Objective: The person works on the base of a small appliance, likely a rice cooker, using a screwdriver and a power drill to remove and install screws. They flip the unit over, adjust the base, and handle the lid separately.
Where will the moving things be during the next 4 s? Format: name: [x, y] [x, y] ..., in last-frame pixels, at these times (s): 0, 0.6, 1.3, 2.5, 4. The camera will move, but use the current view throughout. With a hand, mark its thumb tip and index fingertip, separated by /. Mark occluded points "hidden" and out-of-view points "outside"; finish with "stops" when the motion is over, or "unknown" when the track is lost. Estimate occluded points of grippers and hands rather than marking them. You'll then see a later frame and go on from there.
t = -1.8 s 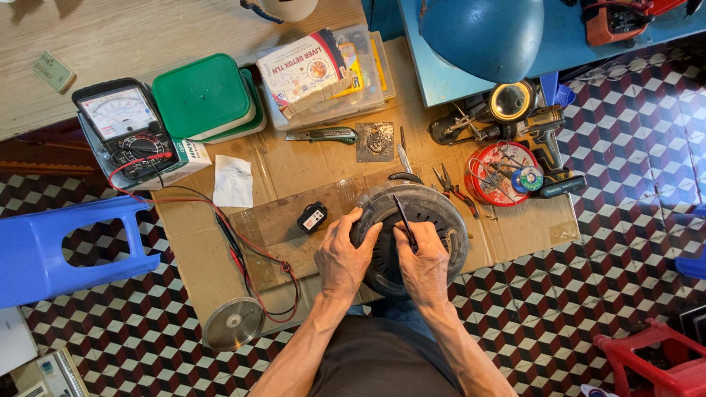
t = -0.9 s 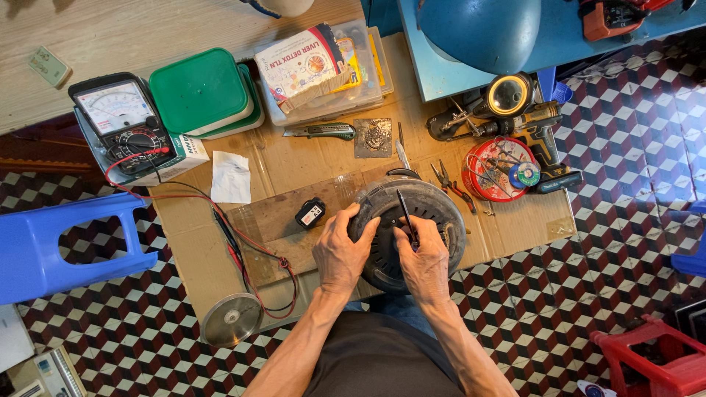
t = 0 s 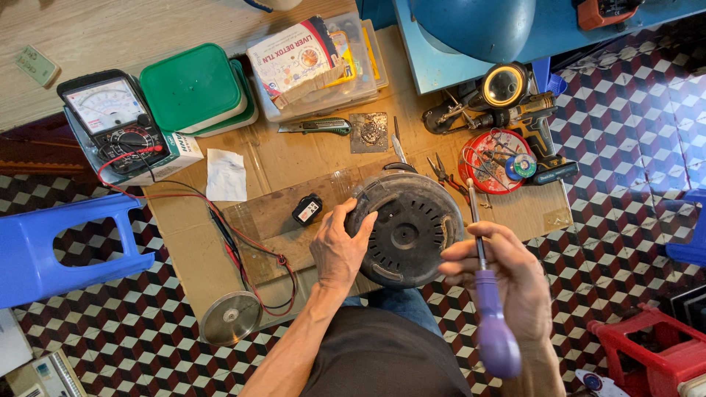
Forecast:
purple-handled screwdriver: [488, 289] [455, 250] [442, 249] [435, 245] [435, 237]
right hand: [502, 240]/[473, 224] [421, 237]/[419, 226] [412, 238]/[412, 225] [396, 231]/[400, 222] [396, 233]/[397, 217]

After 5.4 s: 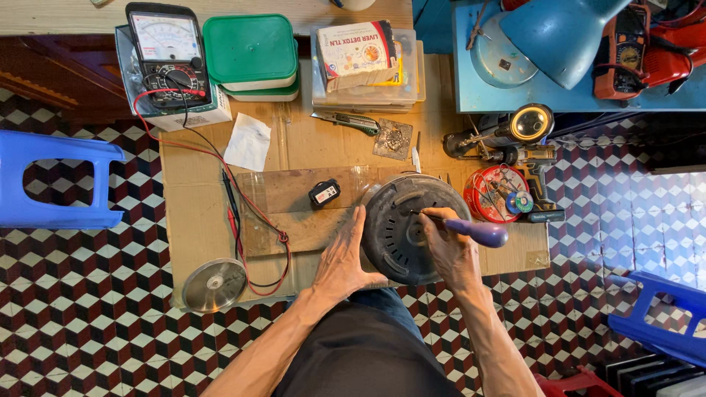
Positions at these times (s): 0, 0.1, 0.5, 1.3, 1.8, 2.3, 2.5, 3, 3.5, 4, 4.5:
purple-handled screwdriver: [461, 226] [459, 223] [465, 218] [460, 216] [463, 221] [443, 233] [448, 230] [438, 215] [518, 275] [478, 232] [473, 241]
left hand: [387, 285]/[359, 206] [386, 286]/[361, 207] [388, 284]/[369, 210] [410, 204]/[401, 174] [412, 201]/[404, 179] [410, 198]/[401, 178] [410, 199]/[403, 178] [410, 197]/[402, 177] [402, 211]/[383, 174] [397, 258]/[349, 243] [440, 288]/[377, 258]
right hand: [422, 222]/[426, 211] [421, 222]/[427, 211] [424, 215]/[432, 214] [422, 217]/[427, 203] [426, 219]/[429, 212] [415, 218]/[422, 226] [415, 212]/[429, 224] [414, 211]/[423, 213] [514, 273]/[512, 279] [489, 233]/[486, 227] [493, 227]/[495, 220]

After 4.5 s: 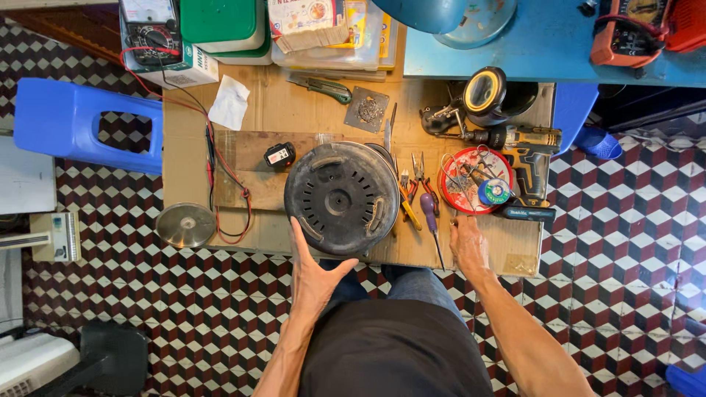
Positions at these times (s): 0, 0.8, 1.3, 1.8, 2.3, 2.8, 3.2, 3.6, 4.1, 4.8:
small metal screw: hidden [401, 189] [410, 194] [369, 237] [353, 240] [341, 231] [338, 204] [339, 201] [336, 200] hidden
left hand: [354, 262]/[289, 218] [365, 252]/[292, 223] [364, 262]/[297, 227] [360, 242]/[369, 233] [347, 235]/[360, 235] [328, 233]/[343, 244] [308, 200]/[288, 161] [312, 206]/[295, 170] stops
right hand: [445, 212]/[450, 205] [400, 182]/[407, 178] [417, 190]/[421, 187] [371, 246]/[376, 236] [353, 261]/[350, 239] [344, 244]/[350, 233] [342, 207]/[346, 199] [341, 207]/[346, 200] [335, 209]/[344, 191] [335, 204]/[340, 199]

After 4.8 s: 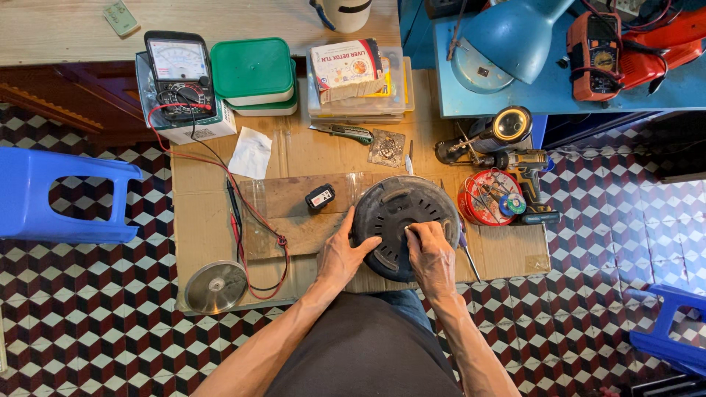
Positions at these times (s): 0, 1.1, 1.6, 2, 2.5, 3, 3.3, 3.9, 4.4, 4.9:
purple-handled screwdriver: [466, 246] [466, 246] [466, 246] [466, 246] [466, 246] [471, 241] [471, 239] [494, 256] [503, 284] [485, 273]
left hand: [379, 241]/[350, 207] [380, 241]/[351, 207] [380, 241]/[350, 208] [379, 240]/[349, 207] [380, 240]/[348, 203] [413, 241]/[410, 226] [412, 235]/[409, 230] [411, 232]/[409, 226] [411, 239]/[412, 219] [411, 234]/[406, 229]
right hand: [410, 233]/[412, 228] [409, 238]/[409, 230] [405, 230]/[413, 231] [404, 229]/[414, 231] [401, 225]/[414, 234] [484, 244]/[490, 242] [468, 241]/[477, 229] [487, 264]/[495, 261] [479, 272]/[485, 267] [461, 262]/[467, 256]

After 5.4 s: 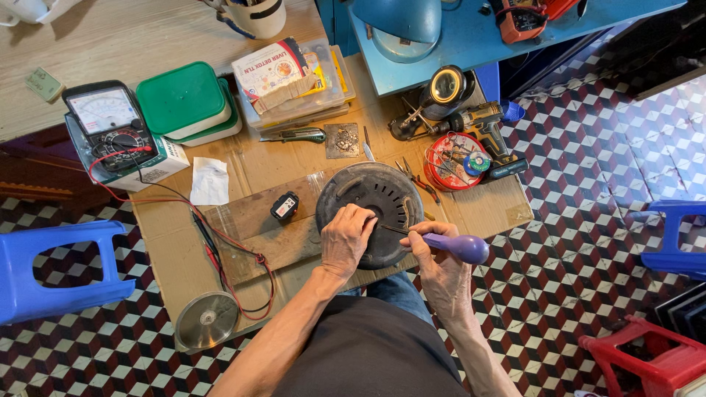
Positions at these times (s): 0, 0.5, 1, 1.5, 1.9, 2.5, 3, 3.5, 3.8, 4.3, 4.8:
purple-handled screwdriver: [442, 241] [423, 231] [414, 227] [407, 220] [414, 220] [416, 221] [446, 216] [426, 195] stops
yellow and black cordless drill: [488, 132] [488, 132] [488, 132] [488, 132] [488, 132] [488, 132] [488, 132] [488, 132] [485, 131] [557, 141] [551, 259]
left hand: [374, 221]/[368, 218] [372, 222]/[369, 214] [372, 222]/[368, 216] [368, 225]/[364, 208] [370, 227]/[365, 210] [372, 222]/[368, 216] [373, 219]/[368, 216] [374, 229]/[370, 215] [369, 224]/[362, 215] [373, 223]/[371, 211] [372, 226]/[359, 205]
right hand: [414, 239]/[418, 231] [397, 229]/[404, 218] [390, 225]/[396, 215] [377, 222]/[384, 214] [379, 223]/[384, 215] [385, 227]/[383, 218] [454, 224]/[457, 226] [492, 122]/[506, 116] [479, 129]/[480, 128] [548, 145]/[554, 138] [536, 248]/[538, 223]

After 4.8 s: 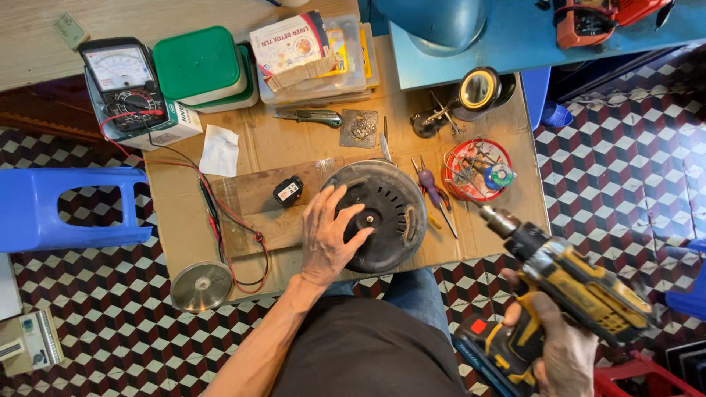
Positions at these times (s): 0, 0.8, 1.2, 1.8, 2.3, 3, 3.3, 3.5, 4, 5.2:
yellow and black cordless drill: [552, 303] [451, 308] [449, 305] [446, 310] [447, 300] [455, 275] [451, 276] [451, 276] [451, 271] [444, 268]
left hand: [368, 231]/[357, 208] [369, 225]/[367, 221] [368, 226]/[367, 222] [372, 226]/[368, 223] [372, 226]/[370, 222] [364, 243]/[327, 176] stops
right hand: [534, 294]/[545, 266] [414, 312]/[423, 307] [411, 311]/[424, 313] [406, 325]/[420, 310] [444, 328]/[399, 296] [409, 299]/[414, 273] [405, 298]/[411, 267] [404, 298]/[408, 260] [405, 291]/[415, 261] [399, 286]/[413, 262]

